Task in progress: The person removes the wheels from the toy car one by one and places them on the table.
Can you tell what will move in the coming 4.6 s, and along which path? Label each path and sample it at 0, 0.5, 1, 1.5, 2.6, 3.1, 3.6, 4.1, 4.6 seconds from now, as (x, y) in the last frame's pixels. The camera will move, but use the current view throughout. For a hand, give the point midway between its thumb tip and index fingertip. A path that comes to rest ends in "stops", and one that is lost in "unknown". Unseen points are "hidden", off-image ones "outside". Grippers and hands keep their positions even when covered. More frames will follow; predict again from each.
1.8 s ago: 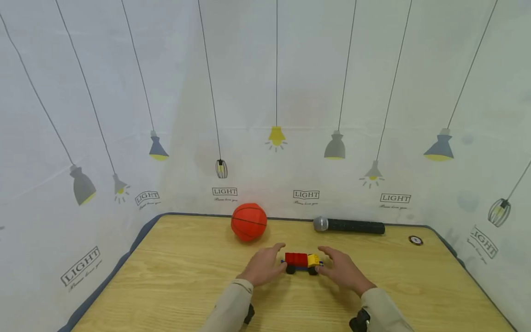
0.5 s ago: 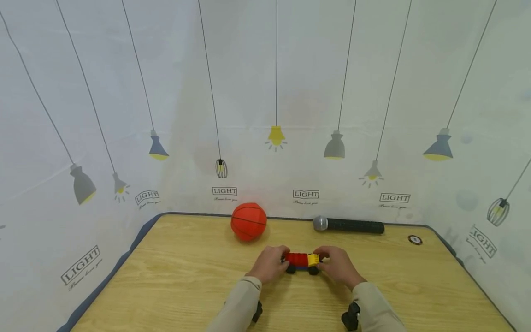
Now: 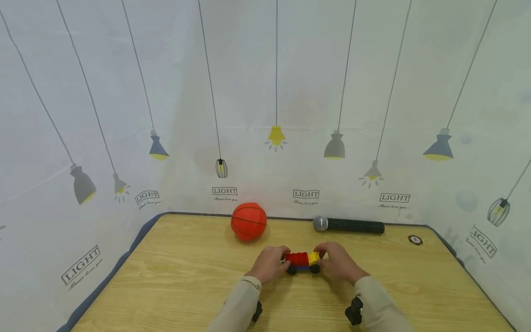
red, yellow and blue toy car: (302, 261) (306, 261) (304, 258) (299, 255) (297, 264) (296, 269) (294, 267) (291, 263) (289, 262)
black toy wheel: (314, 268) (319, 265) (317, 259) (309, 247) (308, 251) (308, 255) (313, 249) stops
black toy wheel: (292, 270) (297, 275) (297, 275) (297, 270) (301, 276) (301, 281) (297, 275) (293, 273) (291, 273)
left hand: (290, 253) (304, 254) (307, 251) (300, 240) (306, 245) (305, 250) (300, 249) (296, 244) (294, 244)
right hand: (314, 253) (313, 250) (308, 243) (312, 235) (303, 245) (304, 250) (308, 245) (312, 245) (312, 245)

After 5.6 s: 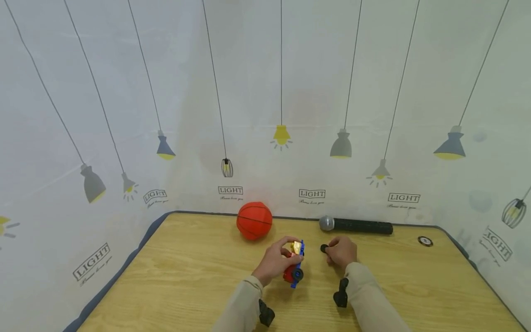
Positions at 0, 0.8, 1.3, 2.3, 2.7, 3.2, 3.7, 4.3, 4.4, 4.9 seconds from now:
red, yellow and blue toy car: (295, 264) (295, 260) (296, 260) (297, 259) (295, 260) (280, 247) (281, 251) (283, 254) stops
black toy wheel: (298, 274) (299, 268) (300, 269) (301, 271) (299, 273) (311, 247) (323, 249) (337, 257) (336, 256) (335, 250)
left hand: (301, 244) (299, 240) (299, 240) (299, 240) (299, 241) (284, 228) (286, 232) stops
right hand: (326, 244) (324, 233) (310, 246) (295, 267) (294, 269) (306, 244) (321, 242) (335, 250) (336, 249) (336, 245)

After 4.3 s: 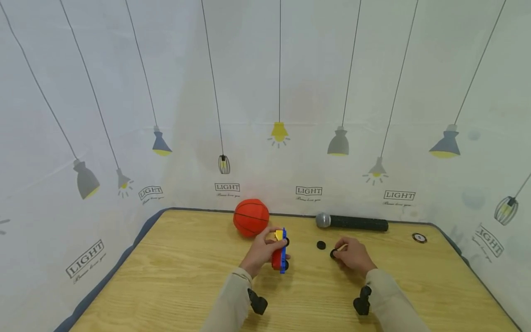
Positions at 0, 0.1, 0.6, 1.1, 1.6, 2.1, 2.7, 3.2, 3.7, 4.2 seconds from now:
red, yellow and blue toy car: (280, 251) (280, 251) (281, 252) (283, 252) (291, 251) (293, 250) (293, 246) (296, 244) (302, 246) (310, 256)
black toy wheel: (285, 265) (286, 265) (287, 265) (290, 265) hidden hidden hidden hidden (314, 247) (323, 254)
black toy wheel: (286, 242) (287, 242) (288, 242) (290, 242) hidden hidden hidden hidden (300, 261) (309, 277)
left hand: (284, 231) (284, 231) (285, 231) (287, 232) (289, 232) (290, 233) (287, 231) (286, 233) (298, 239) (314, 243)
right hand: (332, 247) (332, 246) (332, 242) (334, 236) (319, 230) (304, 237) (292, 247) (296, 245) (301, 233) (308, 237)

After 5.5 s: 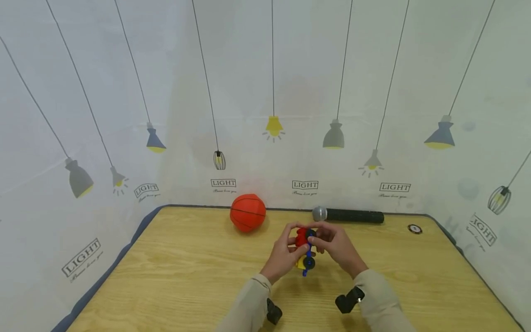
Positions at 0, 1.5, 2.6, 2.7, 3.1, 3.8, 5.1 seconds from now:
red, yellow and blue toy car: (304, 251) (293, 251) stops
black toy wheel: (310, 235) (320, 229) (340, 240) stops
black toy wheel: (309, 263) (297, 261) stops
left hand: (305, 231) (295, 232) (293, 232) (294, 232) (297, 232) (296, 230) (293, 228)
right hand: (305, 229) (315, 223) (340, 236) (340, 236) (341, 236) (336, 226) (293, 258)

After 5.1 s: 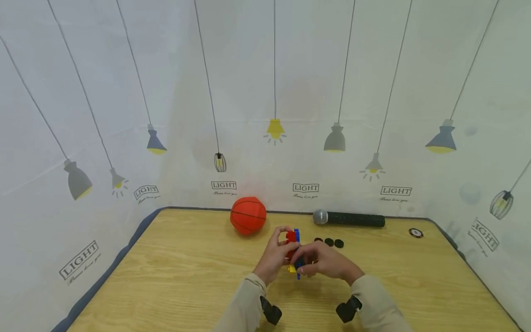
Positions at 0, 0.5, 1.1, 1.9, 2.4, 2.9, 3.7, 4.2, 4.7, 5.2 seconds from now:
black toy wheel: (299, 264) (297, 262) (298, 264) (303, 252) (329, 240) (348, 250) (353, 247) stops
right hand: (294, 262) (291, 260) (292, 263) (295, 246) (323, 232) (346, 244) (357, 240) (352, 237) (321, 237) (299, 247)

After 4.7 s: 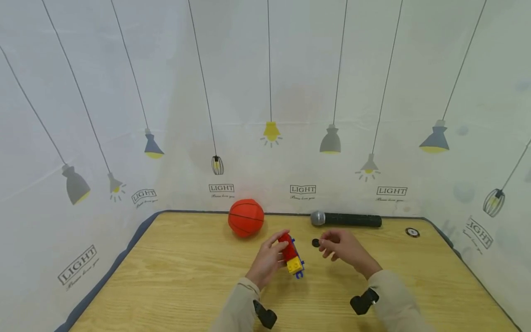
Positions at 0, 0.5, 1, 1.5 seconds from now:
red, yellow and blue toy car: (291, 255) (291, 251) (292, 251) (303, 255)
left hand: (288, 232) (286, 233) (283, 234) (288, 247)
right hand: (318, 238) (296, 248) (294, 249) (305, 249)

